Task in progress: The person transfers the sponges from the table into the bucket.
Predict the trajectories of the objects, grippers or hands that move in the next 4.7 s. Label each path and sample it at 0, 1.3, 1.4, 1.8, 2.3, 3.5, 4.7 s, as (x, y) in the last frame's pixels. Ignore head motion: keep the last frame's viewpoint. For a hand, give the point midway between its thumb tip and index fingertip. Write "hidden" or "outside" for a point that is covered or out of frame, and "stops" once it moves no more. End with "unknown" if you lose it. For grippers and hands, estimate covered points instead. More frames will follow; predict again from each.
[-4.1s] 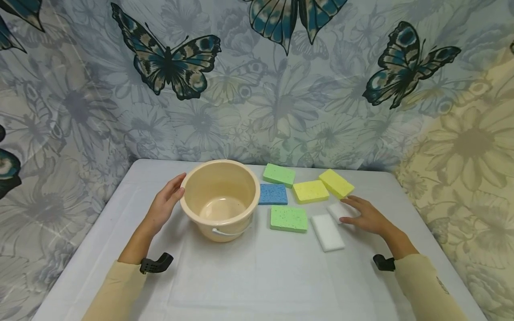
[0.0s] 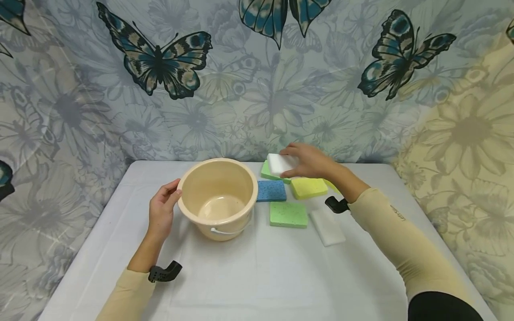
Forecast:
white sponge: (284, 163) (230, 157) (225, 161) (215, 176) (215, 188) (219, 210) (219, 210)
right hand: (287, 166) (233, 159) (228, 163) (218, 179) (218, 192) (218, 199) (224, 184)

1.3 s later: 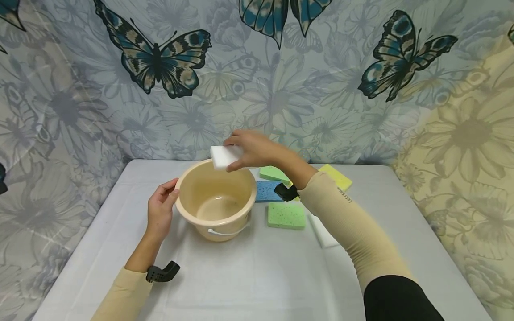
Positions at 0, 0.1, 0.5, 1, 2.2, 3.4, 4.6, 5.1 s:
white sponge: (229, 157) (224, 162) (213, 177) (213, 189) (217, 211) stops
right hand: (231, 160) (226, 164) (216, 180) (216, 193) (216, 200) (223, 184) (271, 195) (280, 211)

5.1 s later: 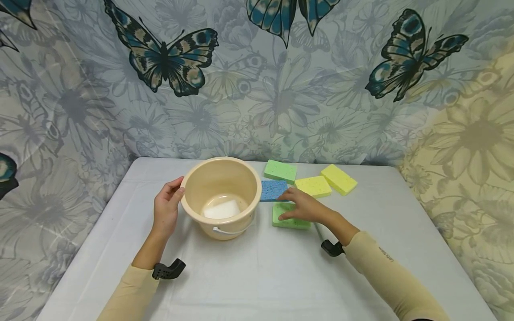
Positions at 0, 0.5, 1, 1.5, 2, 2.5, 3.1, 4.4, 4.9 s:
green sponge: (291, 216) (291, 215) (291, 214) (290, 214) (290, 214) (290, 214) (288, 205) (285, 169) (276, 160)
right hand: (284, 210) (290, 215) (290, 216) (289, 216) (289, 216) (290, 216) (289, 207) (286, 172) (277, 162)

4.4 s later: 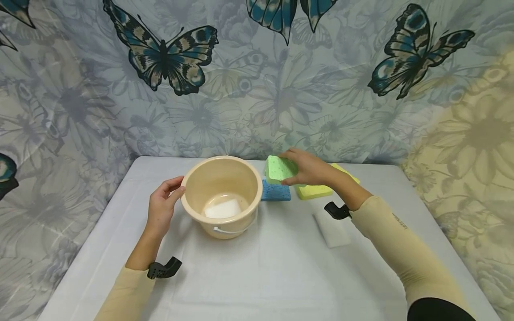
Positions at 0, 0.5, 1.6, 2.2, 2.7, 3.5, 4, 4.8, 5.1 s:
green sponge: (286, 169) (276, 160) (234, 160) (212, 182) (216, 196) (221, 205) stops
right hand: (287, 171) (277, 161) (236, 162) (214, 184) (219, 197) (222, 200) (221, 193) (231, 181) (243, 172)

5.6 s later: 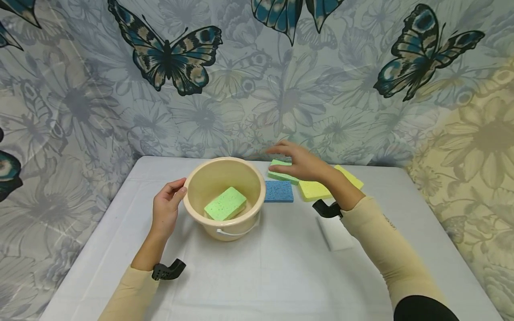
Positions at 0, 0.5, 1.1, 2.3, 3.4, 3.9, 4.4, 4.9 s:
yellow sponge: (346, 179) (346, 179) (346, 179) (342, 181) (342, 181) (342, 177) (328, 167) (316, 157)
right hand: (274, 162) (310, 156) (335, 160) (348, 177) (351, 176) (349, 172) (335, 162) (323, 153)

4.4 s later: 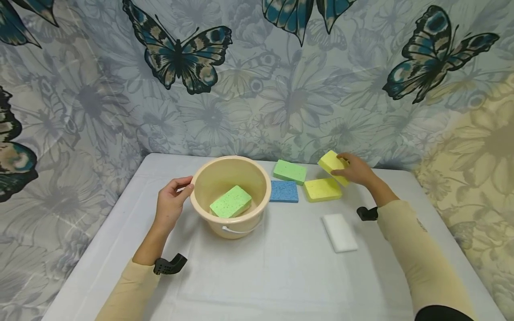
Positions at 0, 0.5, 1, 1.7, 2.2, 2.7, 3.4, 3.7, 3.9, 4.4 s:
yellow sponge: (335, 168) (323, 157) (313, 149) (288, 149) (272, 151) (254, 148) (234, 172) (231, 183) (230, 187) (228, 194)
right hand: (341, 164) (330, 155) (319, 149) (294, 152) (277, 153) (260, 151) (239, 175) (237, 186) (236, 191) (235, 197)

